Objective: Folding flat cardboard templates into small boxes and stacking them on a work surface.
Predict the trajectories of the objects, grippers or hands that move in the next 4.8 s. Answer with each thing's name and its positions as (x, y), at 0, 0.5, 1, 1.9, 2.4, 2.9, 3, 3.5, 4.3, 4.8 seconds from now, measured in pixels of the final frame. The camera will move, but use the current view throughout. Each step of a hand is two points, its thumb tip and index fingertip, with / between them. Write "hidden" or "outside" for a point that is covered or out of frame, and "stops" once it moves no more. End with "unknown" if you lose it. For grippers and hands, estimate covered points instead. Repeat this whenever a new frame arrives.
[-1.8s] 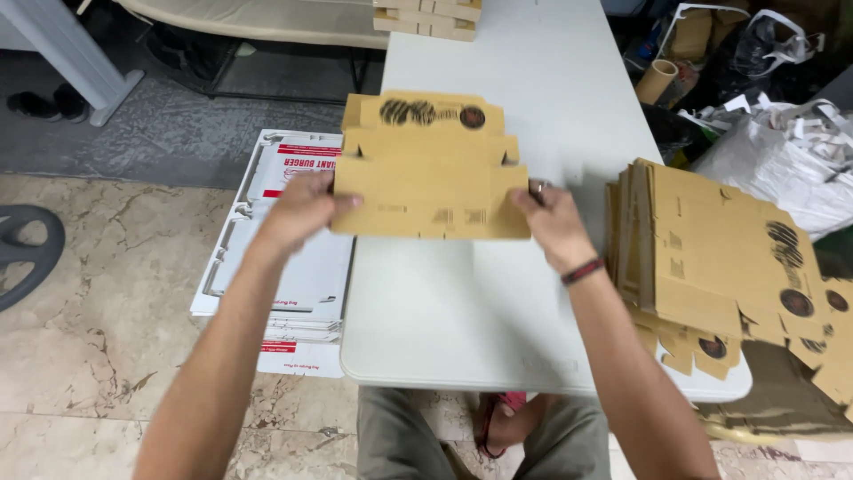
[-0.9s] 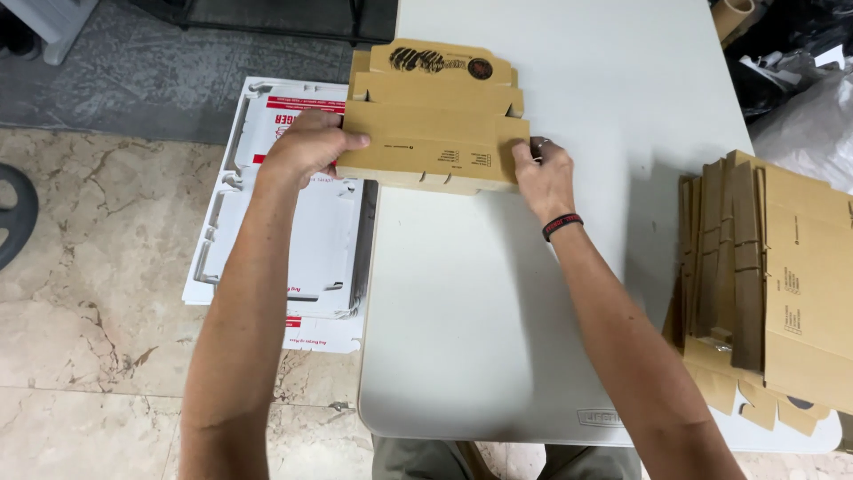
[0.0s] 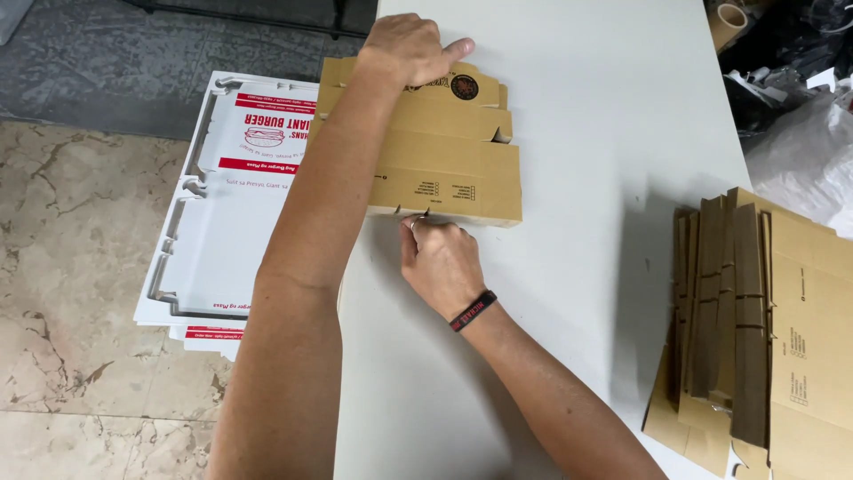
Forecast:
bundle of flat brown cardboard box templates: (816, 340) (816, 340) (816, 340) (830, 342) (808, 343) outside outside (549, 461) (529, 471) outside
left hand: (473, 41)/(418, 73) (474, 43)/(419, 73) (577, 223)/(579, 177) (839, 419)/(758, 338) (817, 403)/(752, 339) (827, 417)/(790, 364) (823, 418)/(793, 361) outside/(413, 399) outside/(374, 418) outside/(264, 453)
right hand: (412, 232)/(412, 244) (405, 232)/(405, 237) outside outside outside outside outside outside outside/(841, 470) outside

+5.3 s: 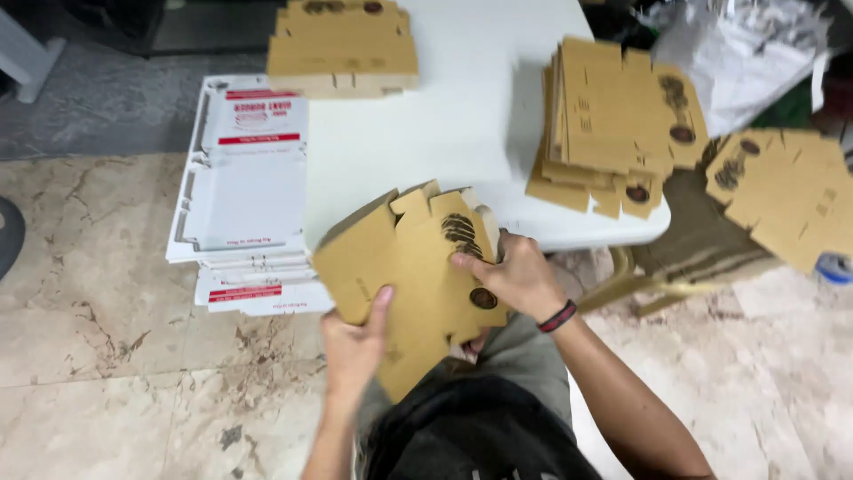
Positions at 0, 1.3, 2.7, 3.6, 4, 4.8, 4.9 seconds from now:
bundle of flat brown cardboard box templates: (411, 283) (406, 383) (415, 377) (429, 370) (421, 361) (408, 358) (411, 356)
left hand: (388, 289)/(380, 285) (350, 308)/(356, 344) (317, 308)/(332, 350) (312, 326)/(333, 368) (310, 323)/(327, 363) (310, 300)/(329, 339) (312, 295)/(330, 334)
right hand: (448, 260)/(485, 252) (367, 367)/(401, 333) (501, 337)/(460, 334) (479, 338)/(453, 311) (495, 367)/(462, 337) (473, 328)/(451, 314) (471, 342)/(451, 317)

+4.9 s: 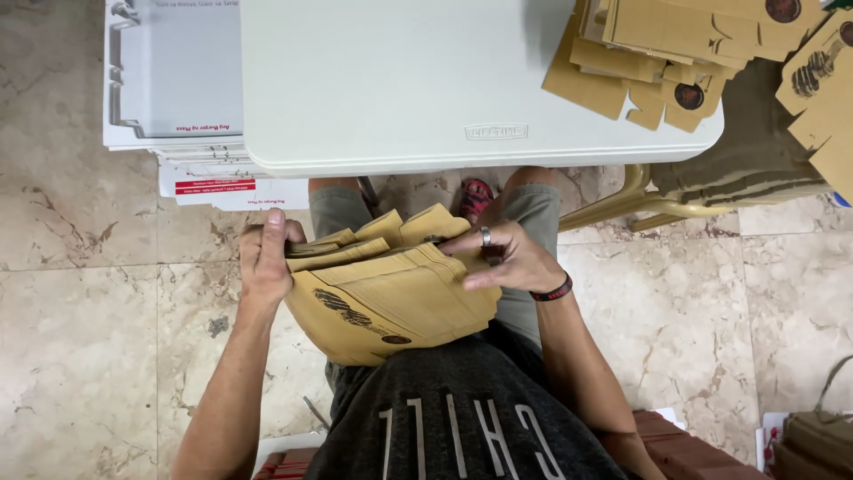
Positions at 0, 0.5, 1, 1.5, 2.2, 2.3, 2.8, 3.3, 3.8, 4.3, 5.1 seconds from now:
left hand: (272, 209)/(299, 254) (261, 211)/(288, 259) (259, 209)/(288, 255) (260, 221)/(289, 265) (261, 222)/(289, 268) (261, 223)/(289, 268) (262, 223)/(290, 267) (264, 222)/(291, 269) stops
right hand: (465, 277)/(443, 246) (451, 270)/(433, 243) (454, 270)/(429, 241) (449, 276)/(430, 245) (446, 287)/(427, 253) (447, 284)/(428, 253) (443, 264)/(430, 222) (444, 292)/(426, 251) (444, 291)/(427, 253) (444, 290)/(427, 255) (437, 301)/(417, 243)

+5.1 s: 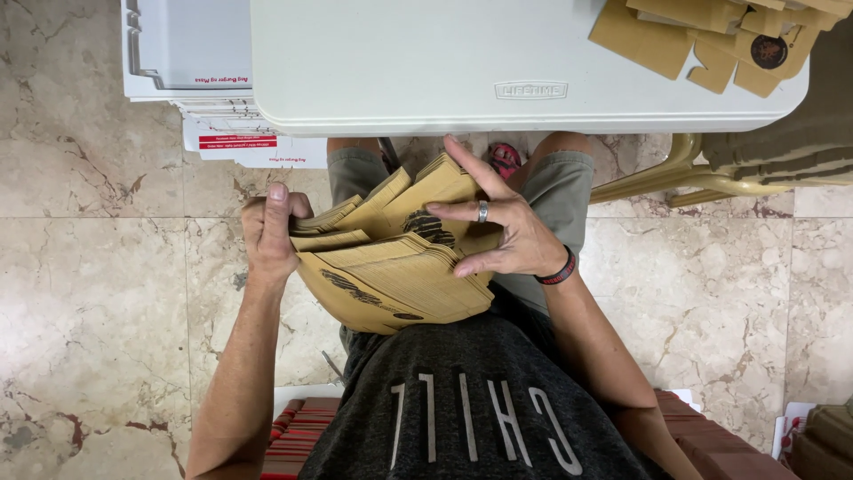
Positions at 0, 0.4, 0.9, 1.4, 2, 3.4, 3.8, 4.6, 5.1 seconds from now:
right hand: (450, 276)/(432, 212) (447, 247)/(440, 198) (449, 288)/(426, 223) (442, 250)/(432, 208) (441, 282)/(420, 229) (438, 281)/(416, 232) (429, 249)/(420, 233) (427, 232)/(438, 222) (434, 294)/(416, 233)

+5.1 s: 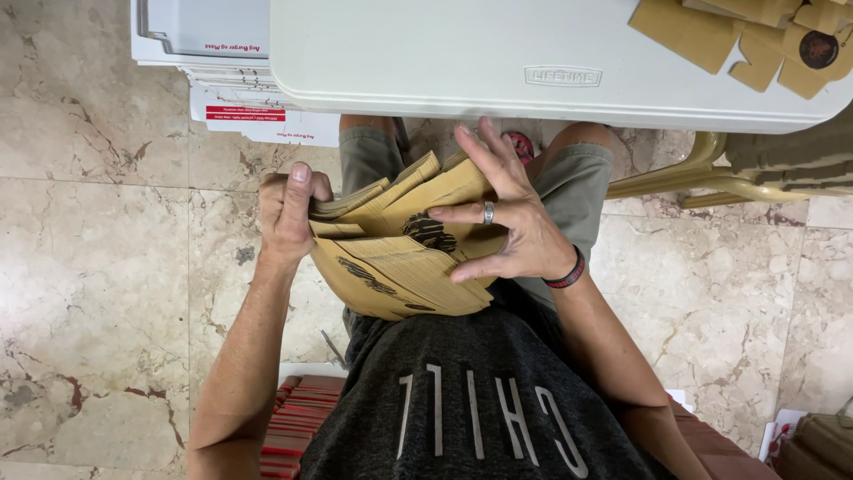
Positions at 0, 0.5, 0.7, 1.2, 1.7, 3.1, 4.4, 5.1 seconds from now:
right hand: (449, 283)/(433, 220) (448, 268)/(434, 218) (445, 234)/(429, 216) (445, 280)/(426, 225) (449, 271)/(427, 225) (446, 224)/(416, 221) (441, 264)/(427, 225) (434, 283)/(418, 221)

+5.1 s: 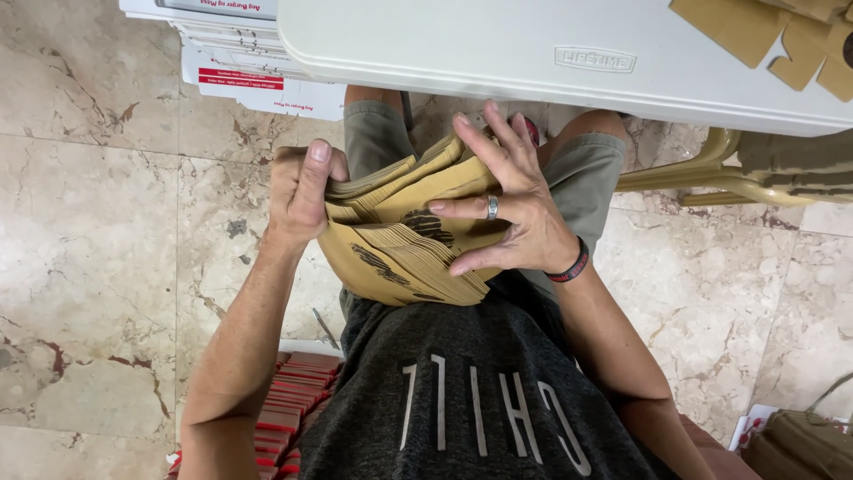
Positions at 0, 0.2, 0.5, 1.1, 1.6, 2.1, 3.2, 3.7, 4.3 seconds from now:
right hand: (447, 272)/(435, 206) (447, 267)/(434, 206) (441, 226)/(435, 204) (441, 272)/(426, 216) (440, 224)/(424, 210) (434, 273)/(420, 216) (423, 276)/(416, 209) (428, 262)/(416, 209) (422, 280)/(406, 220)

